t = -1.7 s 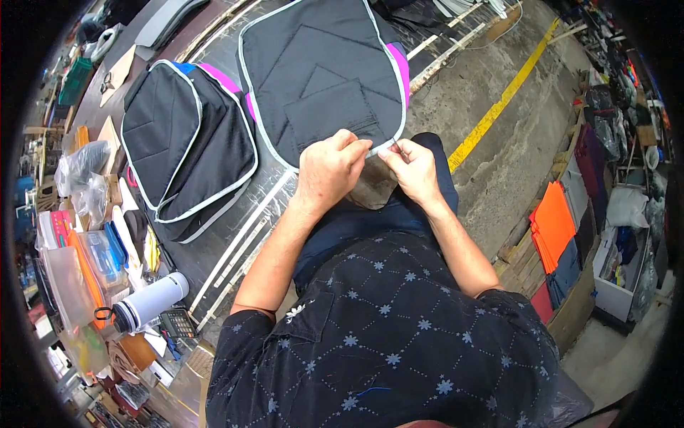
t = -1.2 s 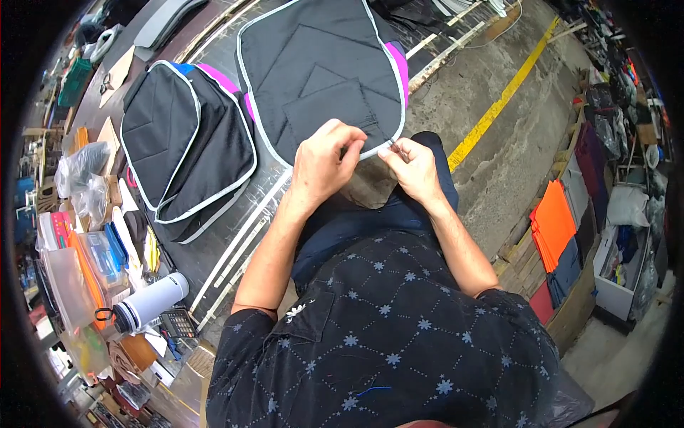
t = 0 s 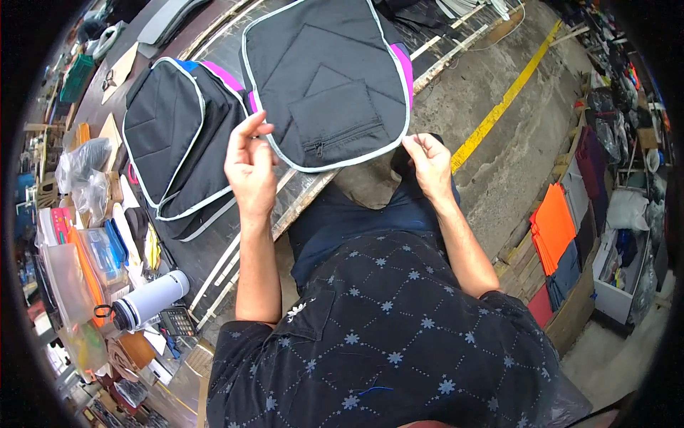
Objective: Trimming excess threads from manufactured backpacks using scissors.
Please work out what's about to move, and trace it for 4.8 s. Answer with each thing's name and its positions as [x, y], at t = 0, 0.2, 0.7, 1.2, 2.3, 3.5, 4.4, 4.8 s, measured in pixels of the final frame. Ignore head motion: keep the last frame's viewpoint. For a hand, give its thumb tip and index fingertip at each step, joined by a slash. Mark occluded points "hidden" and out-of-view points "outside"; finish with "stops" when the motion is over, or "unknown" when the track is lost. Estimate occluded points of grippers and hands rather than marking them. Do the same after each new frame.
small metal thread snips: [419, 142] [425, 144] [420, 143] [420, 143] [387, 148] [351, 135] [372, 117] [397, 135]
left hand: [265, 139]/[261, 113] [241, 142]/[240, 128] [306, 156]/[300, 154] [224, 145]/[234, 148] [318, 164]/[321, 162] [322, 165]/[322, 165] [298, 166]/[310, 175] [259, 168]/[279, 186]
right hand: [402, 139]/[403, 146] [404, 137]/[405, 143] [401, 135]/[402, 140] [401, 135]/[401, 141] [375, 153]/[382, 133] [343, 149]/[347, 122] [352, 125]/[359, 103] [369, 147]/[376, 142]

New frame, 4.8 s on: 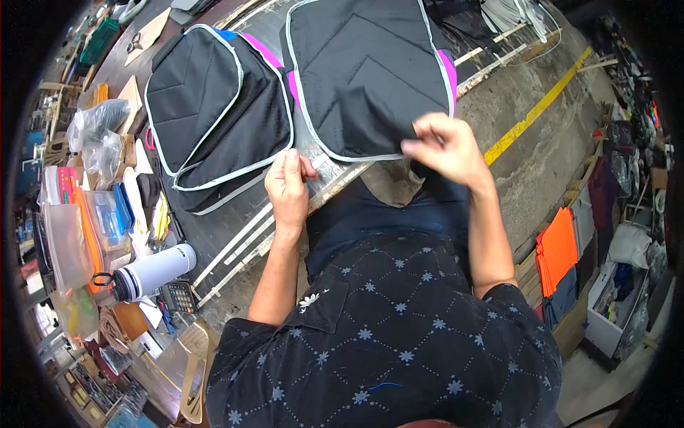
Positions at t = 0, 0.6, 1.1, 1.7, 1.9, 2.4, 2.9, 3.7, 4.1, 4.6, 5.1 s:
small metal thread snips: [436, 138] [449, 182] [437, 159] [440, 164] [444, 166] [430, 167] [427, 168] [427, 168] [427, 169] [423, 166] [457, 154]
left hand: [291, 149]/[308, 170] [347, 168]/[333, 172] [400, 151]/[401, 143] [399, 149]/[397, 149] [398, 151]/[397, 145] [403, 155]/[402, 149] [403, 156]/[401, 153] [401, 158]/[401, 153] [403, 157]/[401, 150] [404, 155]/[401, 152] [296, 157]/[302, 133]
right hand: [407, 145]/[414, 141] [425, 182]/[432, 187] [416, 154]/[416, 154] [419, 162]/[432, 160] [423, 165]/[441, 156] [421, 163]/[429, 160] [417, 165]/[428, 162] [418, 165]/[428, 161] [417, 166]/[427, 161] [414, 163]/[424, 160] [445, 150]/[457, 151]

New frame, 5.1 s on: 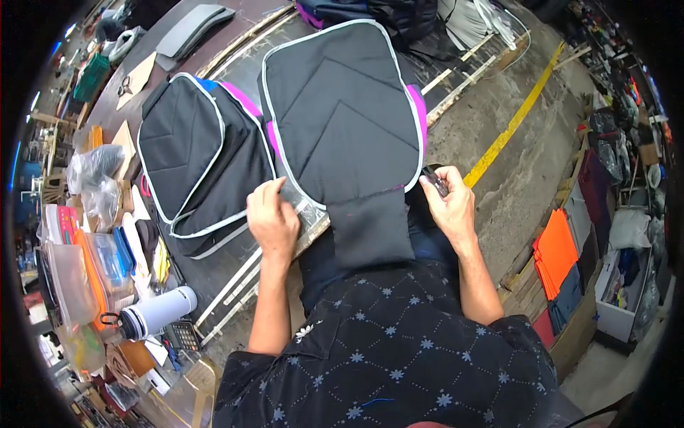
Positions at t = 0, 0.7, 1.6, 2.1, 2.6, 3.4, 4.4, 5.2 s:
black and magenta backpack with gray trim: [342, 114] [342, 114] [328, 72] [343, 163] [346, 163] [353, 101] [355, 111] [354, 112]
small metal thread snips: [435, 181] [447, 178] [485, 174] [476, 172] [455, 163] [458, 88] [404, 185] [403, 196]
left hand: [282, 200]/[286, 177] [303, 164]/[274, 146] outside [256, 122]/[251, 136] [331, 213]/[310, 230] [322, 141]/[322, 149] [364, 196]/[366, 189] [374, 188]/[372, 187]
right hand: [423, 179]/[435, 178] [436, 171]/[447, 177] [474, 165]/[475, 171] [468, 167]/[462, 177] [434, 158]/[433, 161] [436, 81]/[447, 87] [380, 183]/[379, 189] [394, 198]/[404, 185]

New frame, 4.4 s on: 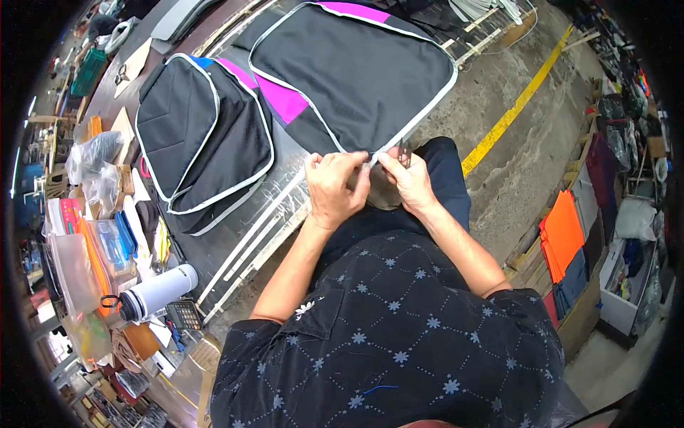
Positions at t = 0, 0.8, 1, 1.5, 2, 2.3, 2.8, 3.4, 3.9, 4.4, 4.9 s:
small metal thread snips: [405, 154] [405, 166] [403, 165] [414, 167] [402, 160] [400, 166] [412, 165] [411, 161] [411, 166] [402, 176] [410, 176]
left hand: [364, 166]/[365, 158] [374, 157]/[372, 156] [375, 160]/[375, 159] [361, 171]/[362, 156] [369, 173]/[366, 165] [376, 168]/[373, 156] [368, 156]/[367, 156] [382, 168]/[380, 161] [376, 162]/[377, 165] [381, 166]/[379, 167] [371, 163]/[372, 165]
right hand: [380, 152]/[379, 159] [395, 167]/[405, 154] [393, 165]/[402, 156] [389, 164]/[396, 163] [382, 161]/[379, 169] [388, 164]/[383, 168] [395, 161]/[397, 161] [395, 160]/[396, 163] [398, 166]/[409, 158] [394, 177]/[405, 172] [401, 176]/[413, 171]

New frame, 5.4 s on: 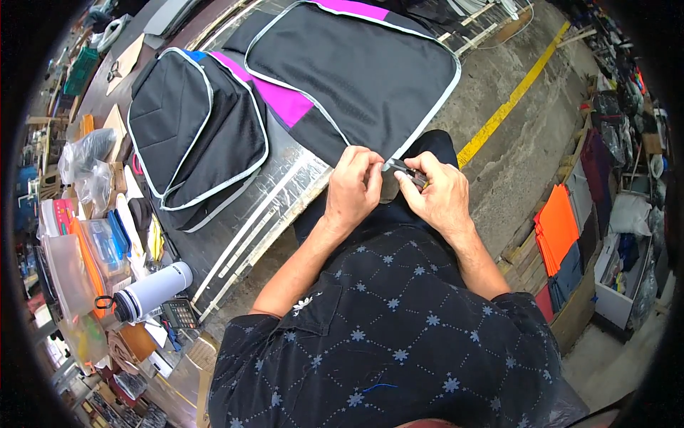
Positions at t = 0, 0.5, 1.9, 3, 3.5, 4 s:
black and magenta backpack with gray trim: [352, 79] [352, 80] [345, 62] stops
small metal thread snips: [408, 172] [400, 174] [403, 140] [404, 143] [413, 135] [407, 137]
left hand: [377, 165]/[377, 159] [377, 164]/[375, 161] [370, 140]/[369, 137] [378, 158]/[372, 146] [380, 141]/[381, 133] [378, 129]/[376, 128]
right hand: [400, 172]/[412, 165] [392, 174]/[402, 169] [383, 139]/[382, 143] [388, 141]/[385, 146] [394, 133]/[393, 141] [389, 134]/[388, 139]

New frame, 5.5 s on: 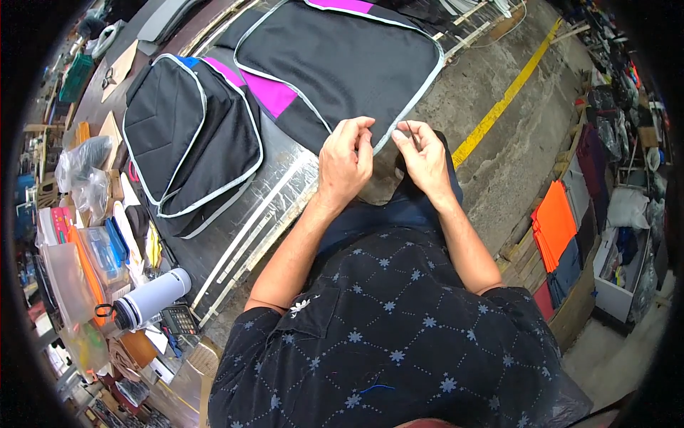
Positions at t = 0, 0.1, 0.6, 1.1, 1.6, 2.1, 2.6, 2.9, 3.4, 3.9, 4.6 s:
black and magenta backpack with gray trim: [338, 67] [338, 67] [337, 69] [337, 69] [338, 69] [337, 70] [336, 68] [334, 72] [329, 87] [342, 104] [359, 78]
small metal thread snips: [414, 138] [412, 135] [397, 144] [397, 146] [397, 146] [399, 147] [426, 138] [442, 104] [450, 107] [458, 110] [484, 25]
left hand: [366, 131]/[368, 125] [363, 133]/[366, 126] [359, 153]/[358, 148] [363, 151]/[362, 149] [361, 151]/[358, 144] [372, 168]/[355, 174] [365, 178]/[364, 190] [330, 119]/[313, 144] [279, 132]/[290, 136] [270, 140]/[274, 141] [277, 110]/[289, 122]
right hand: [393, 132]/[398, 130] [391, 134]/[395, 134] [376, 144]/[376, 151] [375, 147]/[379, 153] [379, 145]/[376, 150] [379, 146]/[378, 150] [408, 132]/[401, 146] [423, 89]/[423, 103] [424, 47]/[415, 53] [438, 103]/[435, 109] [468, 22]/[481, 15]

